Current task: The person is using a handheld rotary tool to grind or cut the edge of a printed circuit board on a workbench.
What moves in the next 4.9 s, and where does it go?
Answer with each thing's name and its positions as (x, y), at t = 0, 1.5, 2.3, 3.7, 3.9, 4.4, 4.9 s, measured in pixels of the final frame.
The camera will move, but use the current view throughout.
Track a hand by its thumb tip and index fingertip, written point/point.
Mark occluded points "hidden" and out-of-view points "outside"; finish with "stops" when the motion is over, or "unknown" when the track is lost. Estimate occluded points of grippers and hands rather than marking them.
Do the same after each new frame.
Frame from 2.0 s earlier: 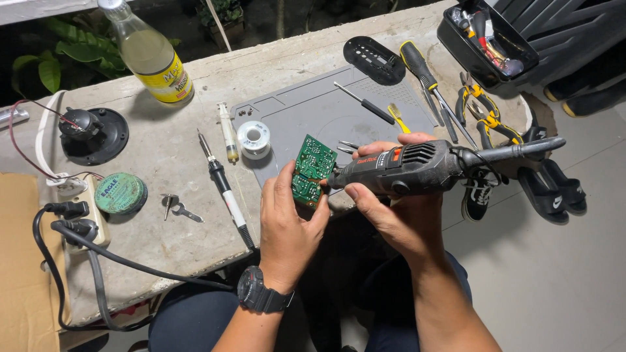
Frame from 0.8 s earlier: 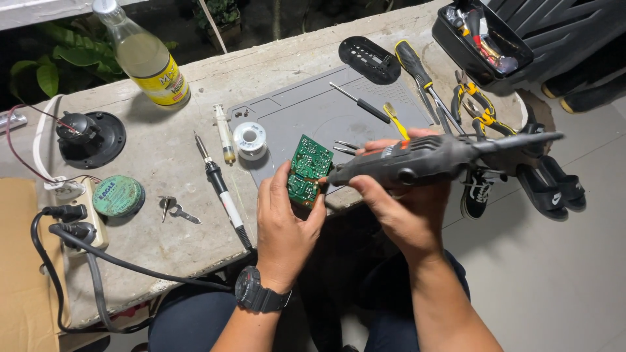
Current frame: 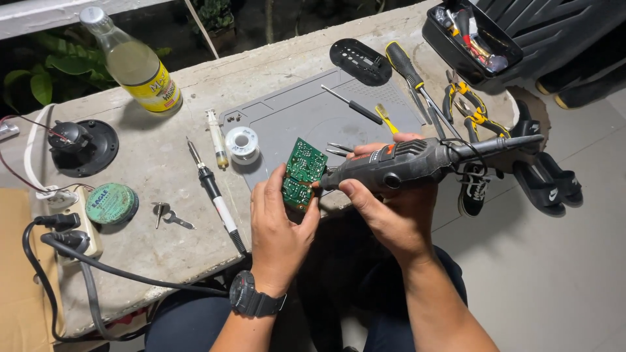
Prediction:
dark gray corded rotary tool: (398, 165) (425, 166) (405, 170) (401, 169) stops
right hand: (345, 183)/(392, 142) (375, 178)/(426, 141) (353, 183)/(403, 143) (352, 183)/(400, 144) (349, 184)/(396, 145) stops

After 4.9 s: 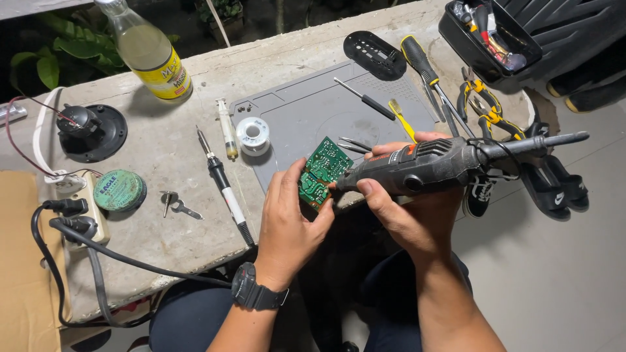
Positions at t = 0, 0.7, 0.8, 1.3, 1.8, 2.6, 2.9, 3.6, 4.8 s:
dark gray corded rotary tool: (416, 167) (412, 169) (411, 169) (410, 170) (414, 160) (404, 173) (403, 171) (408, 173) (409, 173)
right hand: (364, 181)/(414, 141) (359, 183)/(408, 141) (359, 182)/(408, 141) (358, 185)/(405, 144) (363, 179)/(409, 137) (356, 190)/(399, 148) (355, 189)/(399, 147) (357, 187)/(404, 147) (359, 189)/(407, 148)

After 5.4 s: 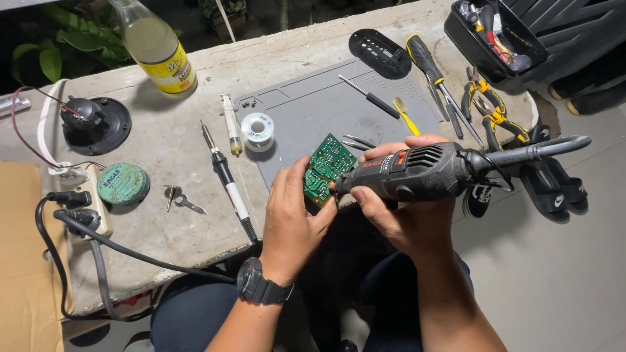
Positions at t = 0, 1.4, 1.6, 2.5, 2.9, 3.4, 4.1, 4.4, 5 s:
dark gray corded rotary tool: (411, 173) (461, 185) (437, 188) (391, 197) (389, 194) (463, 160) (444, 174) (440, 174) (437, 174)
left hand: (329, 193)/(308, 157) (331, 204)/(299, 160) (351, 196)/(350, 187) (356, 198)/(360, 202) (355, 195)/(355, 199) (321, 196)/(293, 160) (335, 198)/(321, 160) stops
right hand: (359, 189)/(407, 146) (465, 214)/(446, 153) (425, 215)/(420, 163) (360, 228)/(371, 189) (358, 223)/(369, 176) (441, 154)/(470, 136) (412, 167)/(447, 147) (406, 169)/(443, 148) (402, 170)/(440, 149)

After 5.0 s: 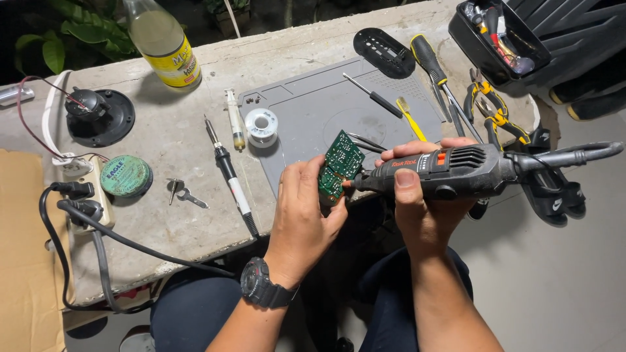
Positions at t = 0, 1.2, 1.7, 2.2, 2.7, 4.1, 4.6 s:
dark gray corded rotary tool: (439, 173) (432, 178) (431, 179) (430, 179) (450, 172) (427, 176) (425, 176)
right hand: (404, 168)/(443, 148) (392, 176)/(435, 151) (391, 177)/(435, 153) (389, 178)/(435, 155) (414, 164)/(456, 147) (388, 174)/(435, 151) (386, 175)/(433, 153)

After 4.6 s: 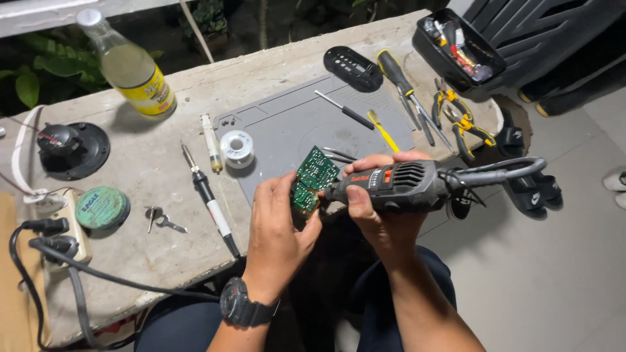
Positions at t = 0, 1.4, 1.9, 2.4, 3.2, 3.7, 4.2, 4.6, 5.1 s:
dark gray corded rotary tool: (389, 187) (397, 189) (393, 190) (388, 194) (386, 193) (384, 194) (412, 179) (402, 183) (396, 184)
right hand: (353, 188)/(395, 164) (352, 190)/(403, 162) (349, 191)/(398, 160) (343, 195)/(394, 165) (338, 195)/(392, 163) (336, 196)/(392, 163) (368, 175)/(417, 152) (359, 181)/(408, 157) (350, 183)/(402, 156)

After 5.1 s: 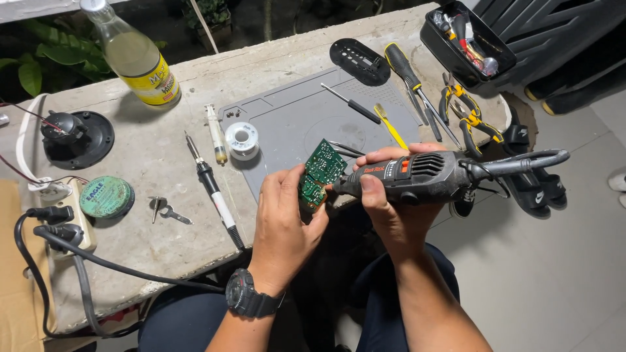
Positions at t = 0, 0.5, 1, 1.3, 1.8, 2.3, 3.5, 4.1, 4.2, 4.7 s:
green printed circuit board: (321, 172) (320, 172) (320, 172) (320, 172) (319, 173) (311, 166) stops
dark gray corded rotary tool: (405, 178) (399, 182) (397, 182) (396, 182) (396, 181) (445, 152) (365, 219) outside outside outside
left hand: (317, 205)/(302, 163) (317, 205)/(301, 164) (317, 205)/(301, 164) (317, 206)/(300, 164) (317, 205)/(299, 162) (317, 197)/(286, 163) (337, 210)/(350, 195) outside/(200, 332) outside outside
right hand: (358, 176)/(411, 150) (351, 181)/(406, 153) (349, 181)/(404, 152) (348, 180)/(403, 152) (345, 180)/(405, 151) (467, 131)/(454, 134) (393, 225)/(344, 171) outside outside outside

